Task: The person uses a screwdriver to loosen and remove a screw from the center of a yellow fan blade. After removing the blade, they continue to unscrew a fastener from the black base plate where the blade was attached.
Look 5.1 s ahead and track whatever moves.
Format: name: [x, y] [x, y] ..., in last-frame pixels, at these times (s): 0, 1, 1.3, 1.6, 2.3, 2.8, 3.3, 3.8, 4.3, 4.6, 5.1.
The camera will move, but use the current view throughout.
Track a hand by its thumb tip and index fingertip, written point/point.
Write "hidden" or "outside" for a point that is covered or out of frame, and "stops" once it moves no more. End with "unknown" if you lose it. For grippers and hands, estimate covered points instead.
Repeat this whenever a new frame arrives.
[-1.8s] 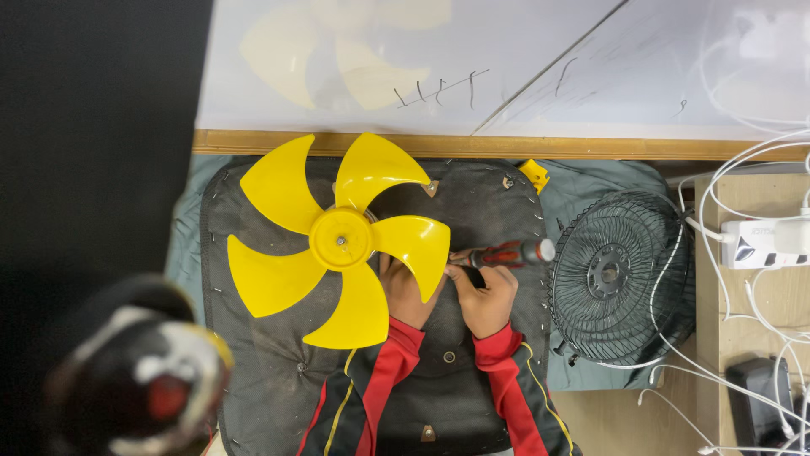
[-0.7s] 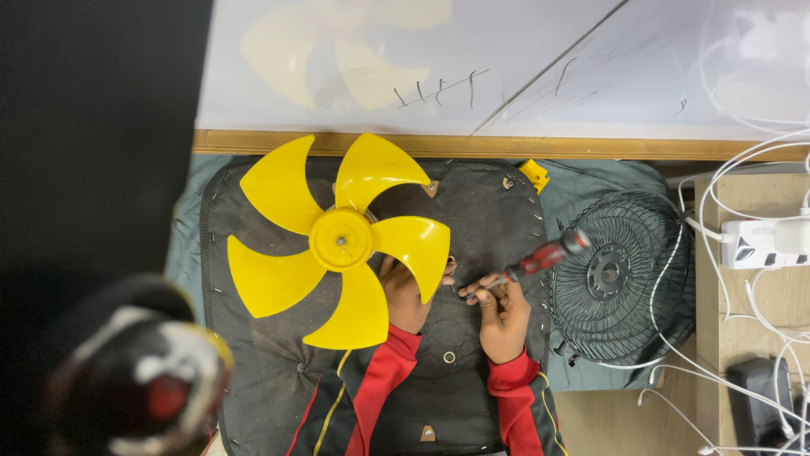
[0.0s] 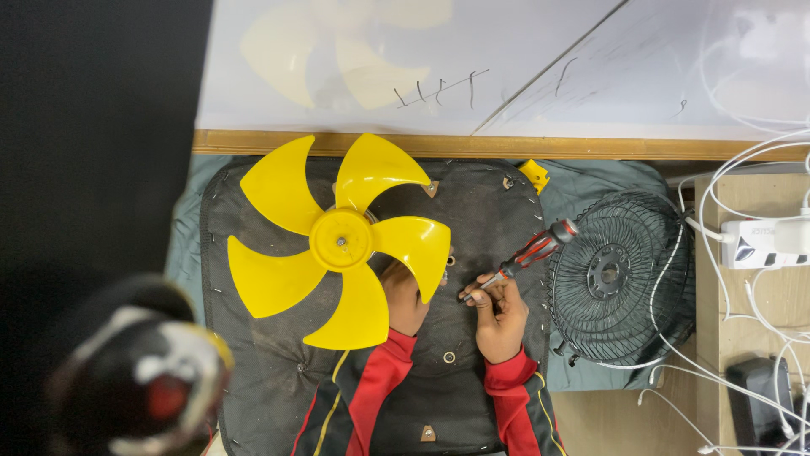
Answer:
red and black screwdriver: [524, 257] [474, 228] [453, 270] [451, 260] [456, 253] stops
small dark screw: hidden [443, 288] [443, 288] [443, 288] [426, 292] [414, 295] [416, 294] [415, 294] [415, 295] [415, 295] [443, 287]
left hand: [432, 279]/[448, 263] [402, 297]/[410, 276] [400, 294]/[406, 273] [400, 295]/[406, 272] [405, 301]/[410, 277] [344, 290]/[329, 262] [279, 273]/[260, 253] [269, 275]/[253, 256] [265, 268]/[249, 251] [265, 266]/[247, 250] [334, 285]/[318, 264]
right hand: [476, 288]/[480, 279] [482, 281]/[477, 265] [468, 290]/[466, 275] [462, 292]/[462, 276] [445, 299]/[435, 282] [414, 300]/[421, 297] [415, 299]/[425, 301] [415, 301]/[424, 299] [415, 301]/[423, 298] [415, 301]/[423, 298] [445, 288]/[446, 277]

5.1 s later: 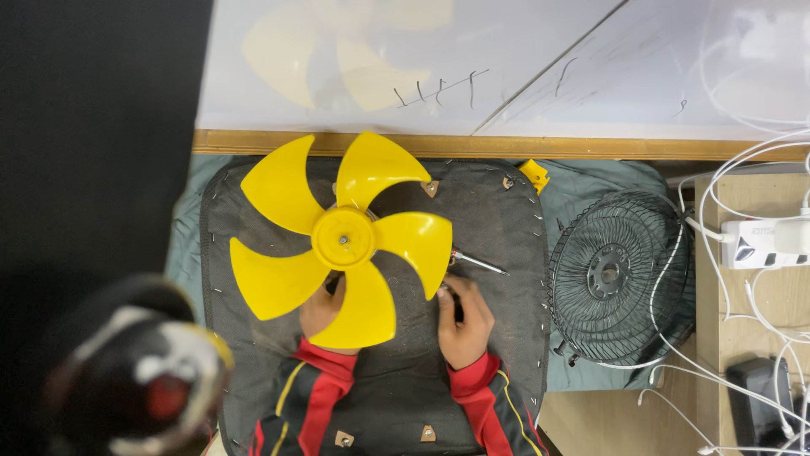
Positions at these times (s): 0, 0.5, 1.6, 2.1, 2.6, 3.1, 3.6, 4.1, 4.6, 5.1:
red and black screwdriver: [457, 255] [457, 255] [448, 247] [461, 250] [534, 261] [542, 256] [519, 270] [491, 257] [499, 250] [493, 269]
small dark screw: [443, 288] [453, 261] [450, 260] [450, 260] [450, 260] [450, 260] hidden hidden hidden hidden
left hand: [334, 286]/[318, 264] [441, 292]/[444, 260] stops
right hand: [444, 289]/[446, 278] [461, 266]/[469, 260] [472, 276]/[469, 260] [482, 272]/[477, 258] [483, 261]/[487, 258] [487, 257]/[491, 253] [470, 264]/[470, 262] [453, 260]/[458, 257] [455, 257]/[468, 254] [455, 261]/[460, 258]

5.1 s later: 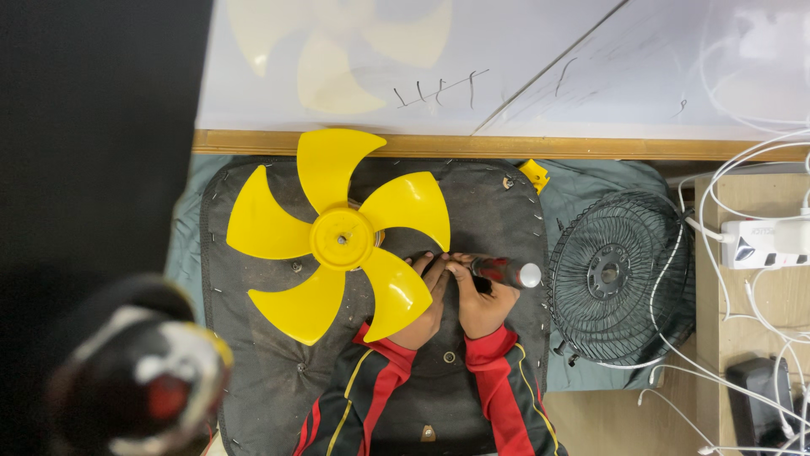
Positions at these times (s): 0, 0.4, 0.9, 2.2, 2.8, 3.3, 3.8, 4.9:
red and black screwdriver: [494, 270] [494, 271] [497, 275] [491, 266] [497, 271] [494, 262] [500, 251] [497, 244]
left hand: [439, 291]/[447, 266] [439, 293]/[446, 266] [439, 293]/[447, 265] [439, 293]/[446, 268] [438, 293]/[446, 267] [437, 293]/[446, 265] [438, 294]/[447, 264] [439, 276]/[415, 236]

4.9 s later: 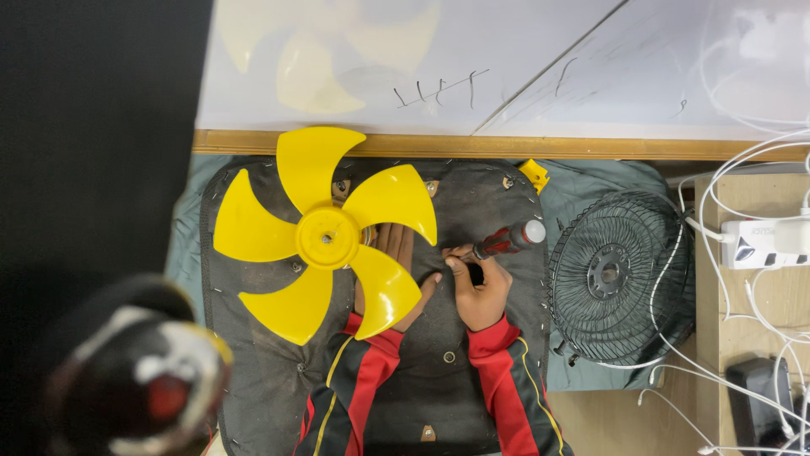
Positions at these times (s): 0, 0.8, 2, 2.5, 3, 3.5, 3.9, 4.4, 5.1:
yellow five-blade fan with motor: [327, 237] [211, 228] stops
red and black screwdriver: [496, 243] [501, 239] [489, 235] [507, 236] [498, 237] [479, 226] [507, 220] [502, 249] [507, 249]
left hand: [438, 275]/[414, 235] [381, 262]/[335, 216] [416, 269]/[381, 215] [415, 269]/[382, 215] unknown

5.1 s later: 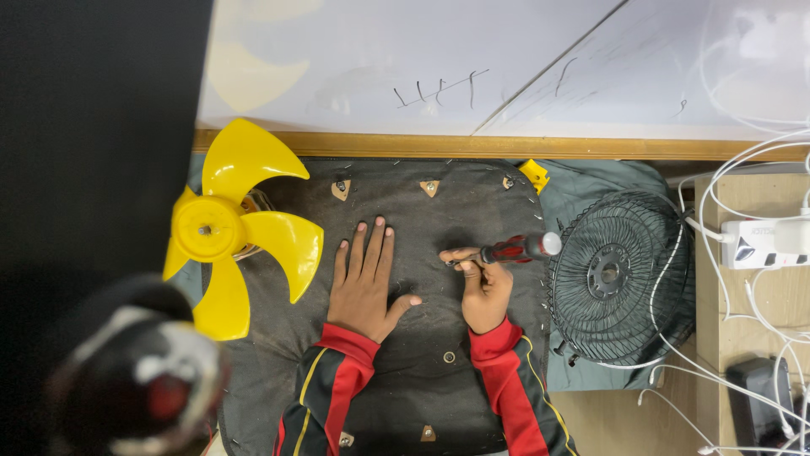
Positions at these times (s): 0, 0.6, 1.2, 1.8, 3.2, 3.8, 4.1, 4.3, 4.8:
red and black screwdriver: [505, 251] [513, 251] [504, 258] [481, 258] [495, 245] [472, 267] [492, 255] [483, 242] [490, 256]
right hand: [463, 258]/[456, 255] [459, 258]/[458, 256] [460, 259]/[458, 258] [446, 263]/[458, 258] [454, 262]/[459, 261] stops

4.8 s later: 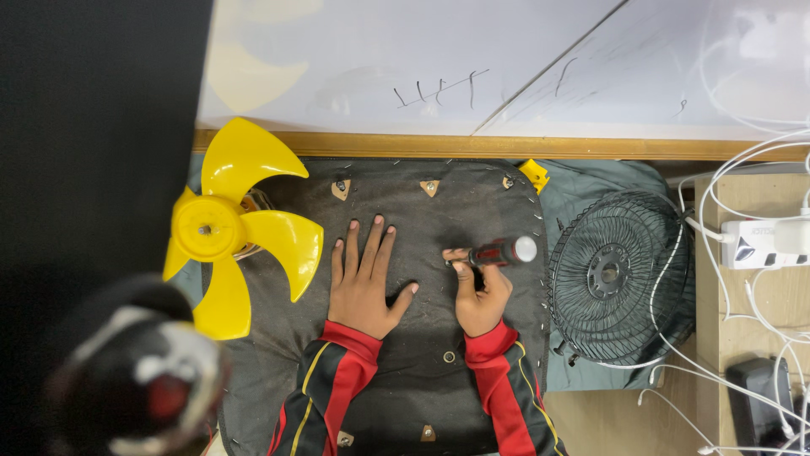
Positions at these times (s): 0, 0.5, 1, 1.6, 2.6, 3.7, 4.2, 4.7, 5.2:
red and black screwdriver: [491, 255] [500, 262] [490, 277] [490, 261] [439, 295] [498, 257] [460, 275] [430, 297] [503, 270]

